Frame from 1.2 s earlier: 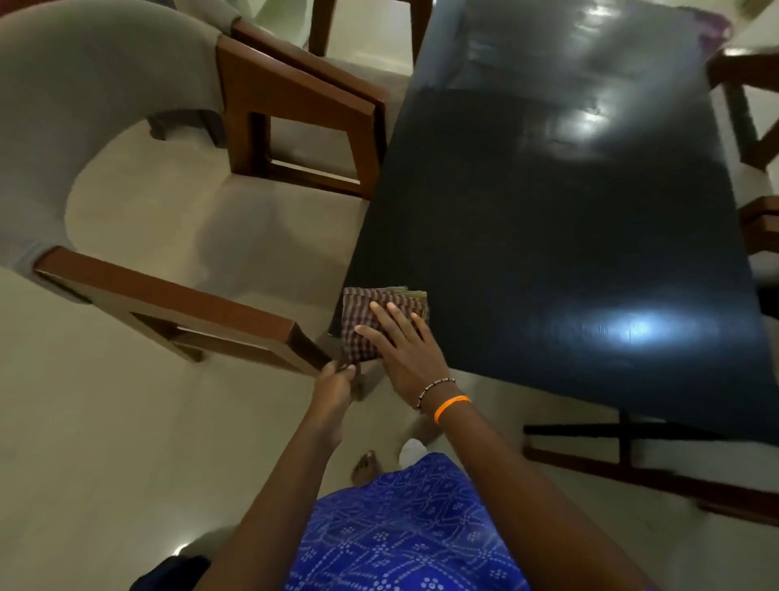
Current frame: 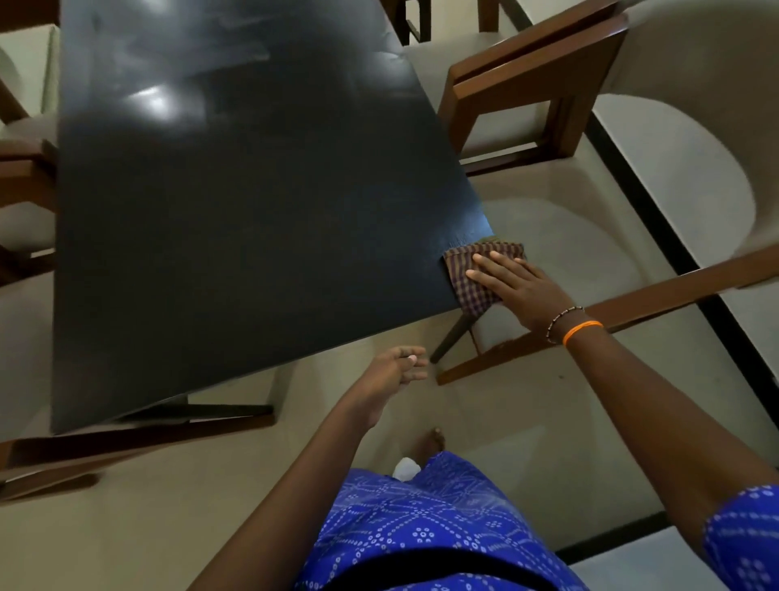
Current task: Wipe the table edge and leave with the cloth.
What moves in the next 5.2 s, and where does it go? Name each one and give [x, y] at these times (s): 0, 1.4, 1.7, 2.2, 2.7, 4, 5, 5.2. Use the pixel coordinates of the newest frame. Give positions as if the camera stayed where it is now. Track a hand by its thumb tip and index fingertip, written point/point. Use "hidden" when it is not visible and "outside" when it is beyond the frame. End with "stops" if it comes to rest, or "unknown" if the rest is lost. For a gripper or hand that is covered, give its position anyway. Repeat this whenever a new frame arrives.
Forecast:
folded checkered cloth: [482, 274] outside outside outside outside outside outside outside
left hand: [413, 359]/[428, 354] outside outside outside outside outside outside outside
right hand: [511, 302]/[475, 272] outside outside outside outside outside outside outside

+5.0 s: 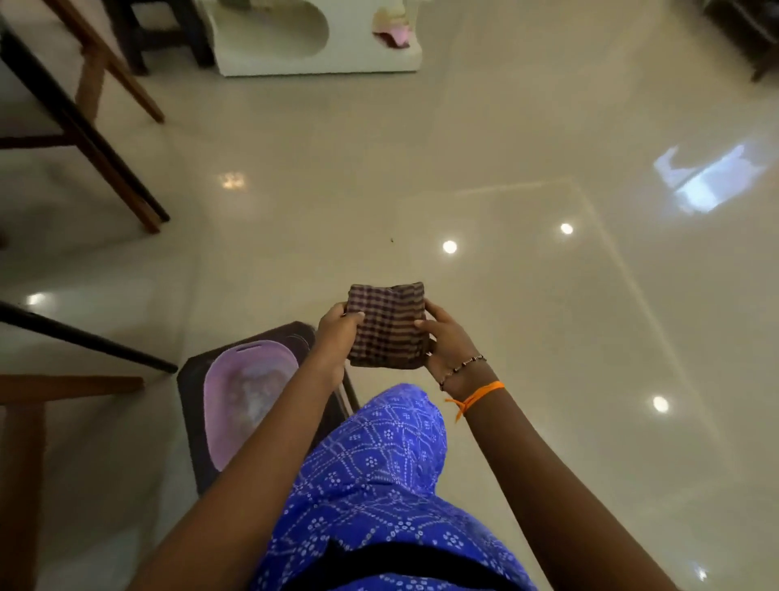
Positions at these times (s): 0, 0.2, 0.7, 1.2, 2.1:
folded checkered cloth: [387, 325] [362, 256] [245, 134] [113, 130] [207, 326]
left hand: [359, 312]/[367, 307] [332, 260]/[342, 246] [222, 137]/[223, 126] [87, 144]/[90, 148] [220, 319]/[204, 327]
right hand: [415, 328]/[412, 299] [385, 251]/[378, 232] [257, 115]/[244, 117] [113, 106]/[96, 105] [185, 317]/[189, 344]

